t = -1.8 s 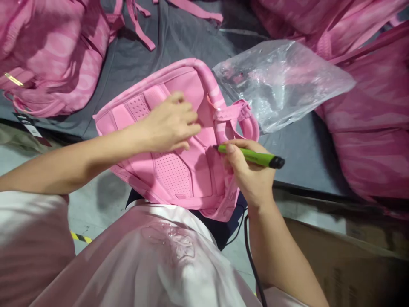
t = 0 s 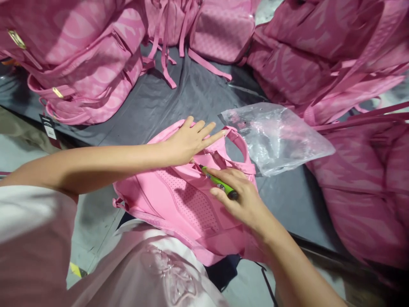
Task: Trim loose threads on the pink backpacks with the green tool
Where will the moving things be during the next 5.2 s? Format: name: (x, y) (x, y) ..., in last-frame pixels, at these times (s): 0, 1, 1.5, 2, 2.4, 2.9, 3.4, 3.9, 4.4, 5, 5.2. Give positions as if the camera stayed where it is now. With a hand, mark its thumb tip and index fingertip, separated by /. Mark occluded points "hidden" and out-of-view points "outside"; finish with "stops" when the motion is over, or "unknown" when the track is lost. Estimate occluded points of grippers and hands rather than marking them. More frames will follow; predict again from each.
pink backpack: (189, 196) (188, 190) (187, 190) (187, 192) (189, 192) (194, 198) (198, 201) stops
green pen-shaped trimming tool: (219, 182) (210, 175) (209, 174) (205, 172) (204, 172) (209, 177) (198, 172) (193, 166) (227, 141) (200, 119) (200, 118)
left hand: (195, 154)/(226, 132) (197, 152)/(216, 131) (197, 153)/(216, 132) (196, 151)/(216, 131) (194, 149)/(215, 131) (177, 155)/(210, 120) (172, 147)/(207, 122) (171, 148)/(207, 122) (173, 145)/(190, 109) (171, 150)/(188, 110) (170, 146)/(191, 109)
right hand: (207, 184)/(203, 172) (204, 173)/(197, 166) (200, 172)/(194, 165) (200, 170)/(195, 164) (199, 170)/(194, 163) (199, 172)/(194, 164) (193, 169)/(188, 159) (189, 166)/(182, 154) (203, 148)/(203, 136) (180, 145)/(188, 119) (179, 144)/(188, 119)

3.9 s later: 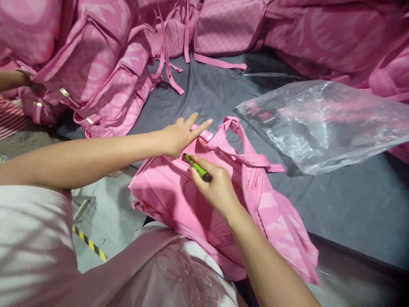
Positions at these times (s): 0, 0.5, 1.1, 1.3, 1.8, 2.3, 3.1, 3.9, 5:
pink backpack: (211, 205) (209, 204) (208, 202) (210, 202) (215, 201) (210, 196) (209, 195) (208, 193) (263, 205)
green pen-shaped trimming tool: (198, 168) (228, 138) (204, 121) (203, 120) (202, 119) (207, 158) (195, 159) (193, 159) outside
left hand: (177, 152)/(211, 122) (179, 149)/(191, 113) (179, 154)/(190, 114) (177, 151)/(192, 113) (176, 149)/(190, 118) (174, 149)/(191, 119) (175, 148)/(191, 120) (175, 147)/(191, 120) (219, 103)/(218, 95)
right hand: (193, 168)/(187, 157) (203, 149)/(203, 136) (187, 149)/(191, 122) (187, 148)/(190, 122) (189, 145)/(192, 122) (200, 157)/(193, 151) (188, 158)/(181, 151) (190, 163)/(180, 151) (407, 162)/(372, 153)

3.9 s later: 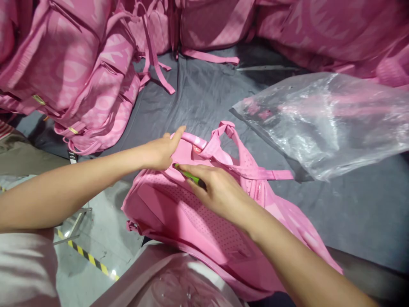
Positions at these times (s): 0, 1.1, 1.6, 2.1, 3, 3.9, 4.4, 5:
pink backpack: (214, 223) (289, 246) (289, 246) (289, 246) (228, 244) (203, 241) (184, 273) (185, 231)
green pen-shaped trimming tool: (190, 177) outside (368, 213) (374, 215) (386, 220) (391, 267) outside (225, 219)
clear plastic bag: (326, 121) (326, 121) (326, 134) (362, 132) (326, 131) (304, 135) stops
small dark card: hidden hidden hidden hidden hidden (366, 188) (264, 256) (189, 191)
left hand: (168, 160)/(184, 127) (216, 108)/(213, 97) (283, 96)/(273, 92) unknown
right hand: (188, 182)/(175, 168) outside/(408, 164) (316, 185)/(300, 177) (325, 185)/(347, 167) (325, 182)/(315, 174) (383, 202)/(358, 192) (308, 274)/(295, 256) (215, 199)/(205, 201)

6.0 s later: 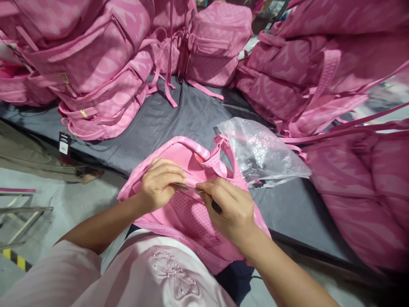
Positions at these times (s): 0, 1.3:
green pen-shaped trimming tool: (216, 206) (214, 170)
left hand: (188, 182)/(186, 185) (158, 174)/(155, 158)
right hand: (204, 188)/(195, 191) (174, 169)/(174, 172)

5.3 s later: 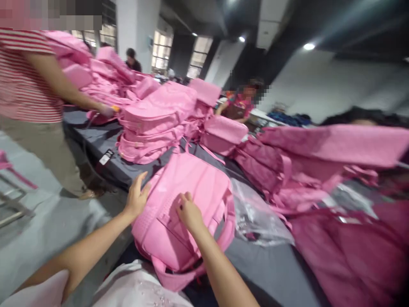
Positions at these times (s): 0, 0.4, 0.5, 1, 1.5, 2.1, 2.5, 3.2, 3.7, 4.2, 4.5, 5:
pink backpack: (182, 213) (181, 205) (194, 206) (213, 214) (207, 208) (205, 198) (205, 196) (204, 196) (205, 204) (222, 214) (208, 228) (208, 225)
green pen-shaped trimming tool: hidden (235, 238) (249, 218) (262, 238) (239, 235) (254, 242) (254, 240) (251, 240) (255, 243) (261, 232) (224, 231) (235, 230)
left hand: (167, 192)/(166, 177) (180, 238)/(186, 220) (195, 248)/(198, 228) (248, 217)/(241, 209) (240, 197)/(232, 184) (230, 225)/(226, 219) (230, 219)/(224, 220) (230, 218)/(224, 218) (223, 216)/(224, 211) (227, 211)/(227, 206) (213, 198)/(225, 183) (211, 207)/(238, 190)
right hand: (182, 206)/(179, 198) (231, 209)/(226, 213) (269, 213)/(241, 212) (254, 228)/(263, 232) (231, 229)/(240, 227) (245, 228)/(241, 231) (242, 226)/(240, 228) (240, 227)/(240, 228) (241, 230)/(240, 231) (239, 219)/(241, 213) (216, 222)/(211, 215) (221, 224)/(223, 213)

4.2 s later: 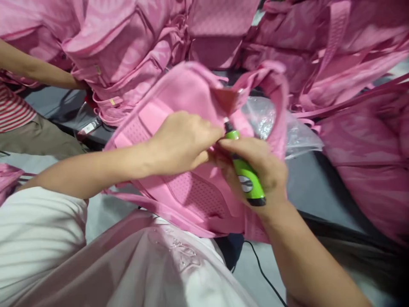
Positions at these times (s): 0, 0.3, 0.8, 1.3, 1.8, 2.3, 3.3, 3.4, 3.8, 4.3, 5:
pink backpack: (195, 158) (190, 177) (195, 171) (195, 170) (192, 167) (191, 168) (191, 166) (189, 166) (192, 165) (198, 170) (198, 168)
green pen-shaped trimming tool: (244, 166) (210, 173) (224, 167) (222, 156) (216, 152) (211, 152) (211, 155) (208, 153) (213, 155) (200, 150) (197, 146)
left hand: (205, 151)/(206, 144) (190, 140)/(201, 114) (201, 149)/(228, 115) (204, 141)/(228, 118) (206, 141)/(226, 119) (208, 140)/(226, 120) (207, 138)/(226, 120) (207, 138)/(225, 120) (190, 140)/(213, 114) (183, 139)/(210, 113) (185, 135)/(209, 116)
right hand: (215, 158)/(213, 150) (200, 166)/(192, 161) (208, 166)/(209, 152) (211, 154)/(212, 147) (207, 155)/(206, 149) (204, 151)/(204, 149) (203, 150)/(204, 150) (203, 150)/(203, 149) (205, 150)/(207, 151) (193, 148)/(194, 144) (191, 145)/(192, 142)

